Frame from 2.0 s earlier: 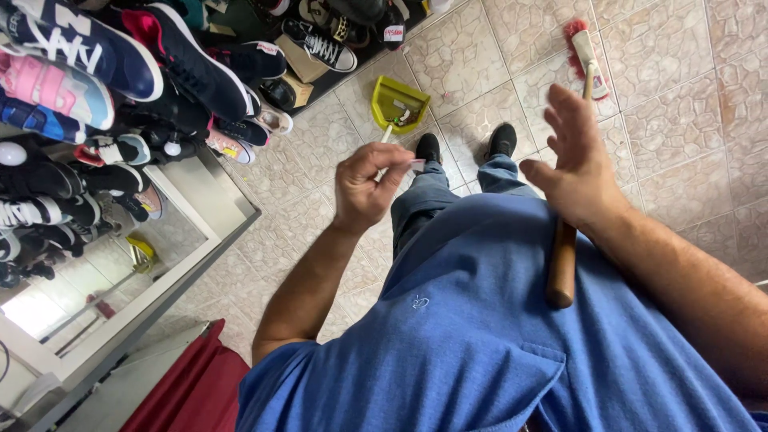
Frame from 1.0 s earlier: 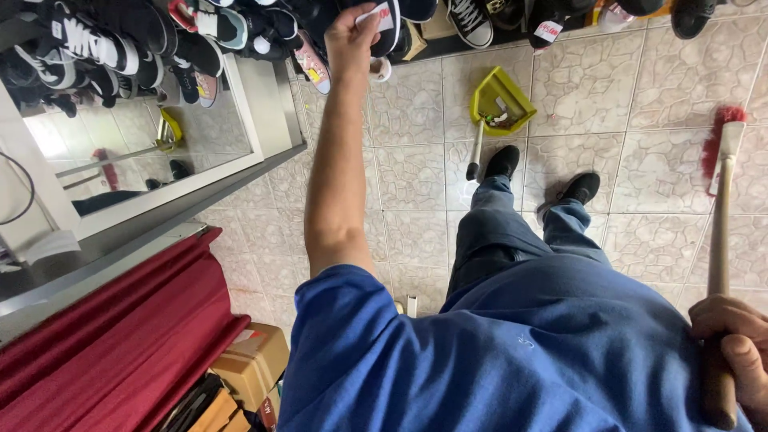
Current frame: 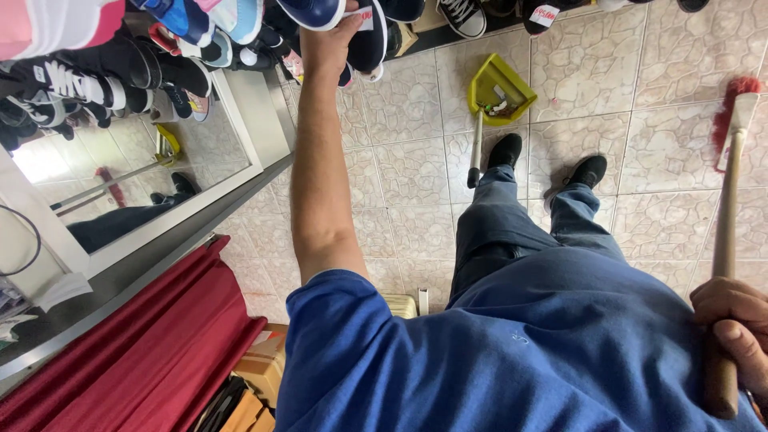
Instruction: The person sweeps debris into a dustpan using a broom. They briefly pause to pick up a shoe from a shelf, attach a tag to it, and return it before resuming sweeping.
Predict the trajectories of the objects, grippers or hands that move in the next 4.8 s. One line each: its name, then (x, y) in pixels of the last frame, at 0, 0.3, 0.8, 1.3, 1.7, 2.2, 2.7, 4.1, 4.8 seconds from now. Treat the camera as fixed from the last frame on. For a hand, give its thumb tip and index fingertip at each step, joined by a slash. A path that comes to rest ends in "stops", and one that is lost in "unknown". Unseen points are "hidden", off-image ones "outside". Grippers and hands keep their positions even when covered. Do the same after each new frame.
wooden-handled broom with red bristles: (727, 210) (731, 213) outside (730, 218) (720, 217) (711, 221) (703, 224) (702, 227) (698, 231)
left hand: (362, 16)/(356, 7) (359, 15)/(354, 7) (351, 5)/(345, 1) (350, 24)/(348, 18) (363, 18)/(361, 14) (356, 15)/(356, 7) (364, 17)/(362, 11) (367, 14)/(347, 21) (366, 18)/(352, 20)
right hand: (731, 325)/(693, 323) (729, 324)/(693, 328) (718, 309)/(692, 310) (705, 312)/(686, 317) (715, 320)/(684, 320) (703, 320)/(675, 320) (698, 323)/(670, 322) (701, 328)/(668, 326) (693, 331)/(664, 327)

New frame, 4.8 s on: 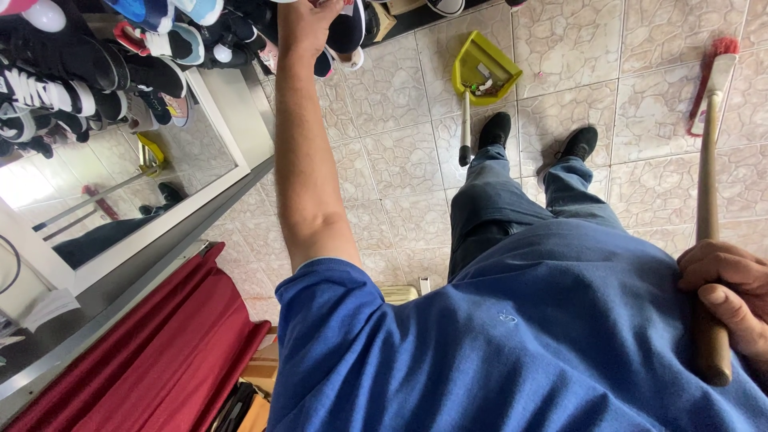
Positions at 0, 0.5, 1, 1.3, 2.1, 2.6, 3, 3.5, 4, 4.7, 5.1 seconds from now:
white price tag with red writing: (344, 7) (345, 12) (341, 11) (343, 8) (343, 14) (342, 14) (341, 10) (344, 10) (345, 10) (344, 28) (352, 31)
left hand: outside/(329, 0) (345, 2)/outside (343, 8)/(341, 1) (339, 4)/outside (347, 13)/(342, 7) (345, 12)/(339, 3) (343, 7)/outside (344, 3)/outside (341, 2)/outside (342, 22)/(340, 18) (351, 27)/(349, 25)

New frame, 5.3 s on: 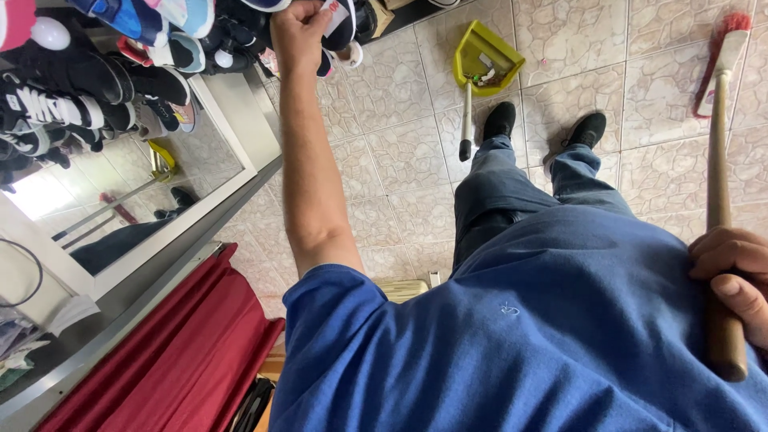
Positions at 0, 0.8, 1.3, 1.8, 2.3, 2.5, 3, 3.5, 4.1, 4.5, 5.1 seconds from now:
wooden-handled broom with red bristles: (719, 168) outside outside outside outside outside outside outside outside outside outside
navy sneaker with pink lining: (338, 24) (338, 24) (338, 24) (338, 24) (338, 24) (338, 24) outside outside outside outside outside
white price tag with red writing: (334, 14) (625, 179) (757, 256) outside (767, 286) (757, 259) outside outside outside outside outside
left hand: (335, 7)/(330, 5) (620, 178)/(618, 164) (756, 263)/(764, 246) outside outside (606, 161)/(609, 118) outside/(324, 2) (436, 61)/(424, 38) (652, 285)/(643, 226) (764, 353)/outside outside
right hand: (724, 279)/(692, 275) (676, 233)/(710, 196) (765, 277)/outside outside outside outside outside outside outside outside outside

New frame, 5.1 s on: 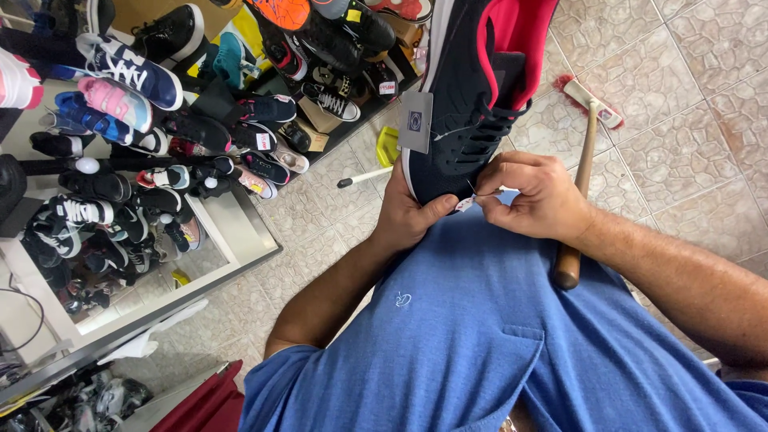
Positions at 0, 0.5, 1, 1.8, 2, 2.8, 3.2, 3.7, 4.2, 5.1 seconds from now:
wooden-handled broom with red bristles: (586, 162) (582, 163) (586, 164) (591, 156) (595, 157) (590, 159) (592, 159) (591, 160) (552, 132) (541, 149)
navy sneaker with pink lining: (474, 96) (473, 101) (468, 101) (458, 94) (460, 95) (465, 98) (480, 103) (488, 105) (366, 102) (239, 103)
white price tag with red writing: (469, 202) (467, 201) (467, 203) (464, 188) (465, 184) (462, 183) (464, 180) (467, 178) (385, 144) (247, 107)
left hand: (450, 198)/(428, 154) (451, 200)/(427, 155) (450, 199)/(425, 156) (446, 200)/(421, 154) (446, 201)/(420, 154) (447, 205)/(420, 159) (448, 210)/(424, 165) (453, 209)/(430, 166) (382, 177)/(366, 151) (265, 123)/(258, 121)
right hand: (478, 194)/(481, 200) (477, 194)/(480, 197) (477, 195)/(480, 198) (475, 179)/(482, 186) (476, 178)/(483, 186) (474, 178)/(481, 184) (477, 178)/(483, 180) (475, 175)/(483, 177) (534, 150)/(540, 144) (573, 217)/(583, 204)

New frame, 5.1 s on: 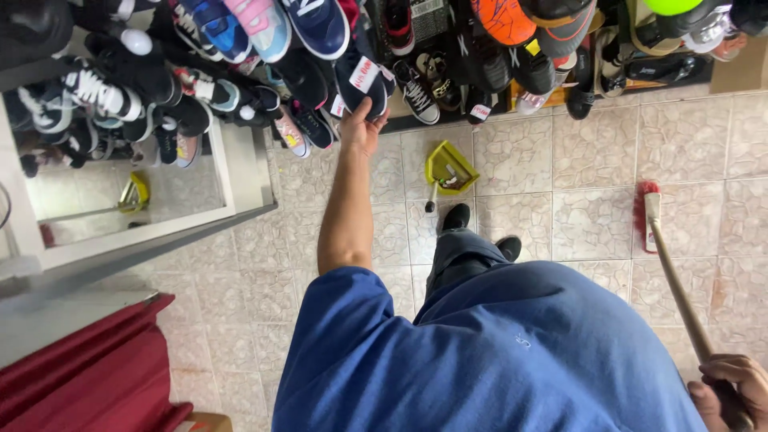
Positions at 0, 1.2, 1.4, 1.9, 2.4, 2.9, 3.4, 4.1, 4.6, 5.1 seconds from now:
wooden-handled broom with red bristles: (680, 298) (680, 251) (668, 239) (622, 268) (631, 329) (561, 318) (541, 351) (552, 330) (479, 326) (528, 322)
yellow long-handled dustpan: (449, 170) (449, 170) (454, 168) (456, 175) (446, 204) (430, 219) (418, 216) (443, 201) stops
navy sneaker with pink lining: (359, 66) (343, 80) (343, 80) hidden hidden hidden hidden hidden hidden hidden
white price tag with red writing: (364, 74) (336, 77) (336, 77) hidden hidden hidden hidden hidden hidden hidden
left hand: (370, 100)/(360, 90) (405, 208)/(396, 182) (437, 241)/(432, 202) (434, 219)/(437, 213) (414, 255)/(416, 248) (401, 268)/(403, 262) (393, 262)/(396, 256) (435, 237)/(438, 231) (432, 222)/(437, 222) (431, 230)/(436, 225)
right hand: (694, 382)/(703, 371) (724, 293)/(721, 298) (726, 274)/(720, 287) (662, 346)/(659, 335) (632, 409)/(653, 414) (560, 415)/(578, 405) outside (567, 394)/(567, 408) (484, 404)/(501, 413) outside

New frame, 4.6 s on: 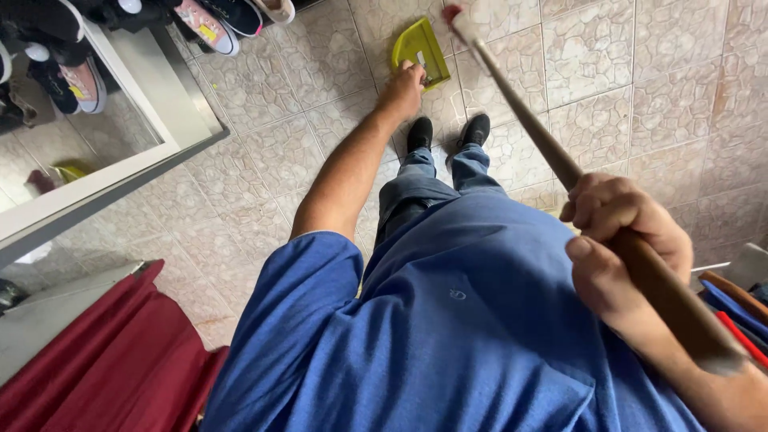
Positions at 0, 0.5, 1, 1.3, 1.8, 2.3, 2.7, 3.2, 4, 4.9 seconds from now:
wooden-handled broom with red bristles: (546, 146) (583, 143) (582, 133) (552, 129) (523, 156) (555, 133) (476, 187) (516, 158) (467, 186) (486, 166)
yellow long-handled dustpan: (419, 55) (418, 55) (412, 63) (407, 65) (399, 68) (397, 77) (392, 74) (392, 80) (387, 86) (380, 97)
left hand: (417, 82)/(423, 81) (417, 92)/(422, 85) (414, 101)/(417, 91) (407, 103)/(410, 95) (405, 101)/(408, 94) (404, 112)/(404, 104) (409, 109)/(409, 103) (388, 124)/(387, 112) (395, 130)/(393, 121) (387, 145)/(386, 135)
right hand: (577, 242)/(596, 247) (762, 286)/(727, 259) (650, 210)/(650, 225) (605, 211)/(607, 219) (693, 305)/(692, 292) (626, 216)/(626, 217) (487, 289)/(515, 286) (679, 304)/(679, 319) (529, 289)/(547, 292) (512, 270)/(535, 267)

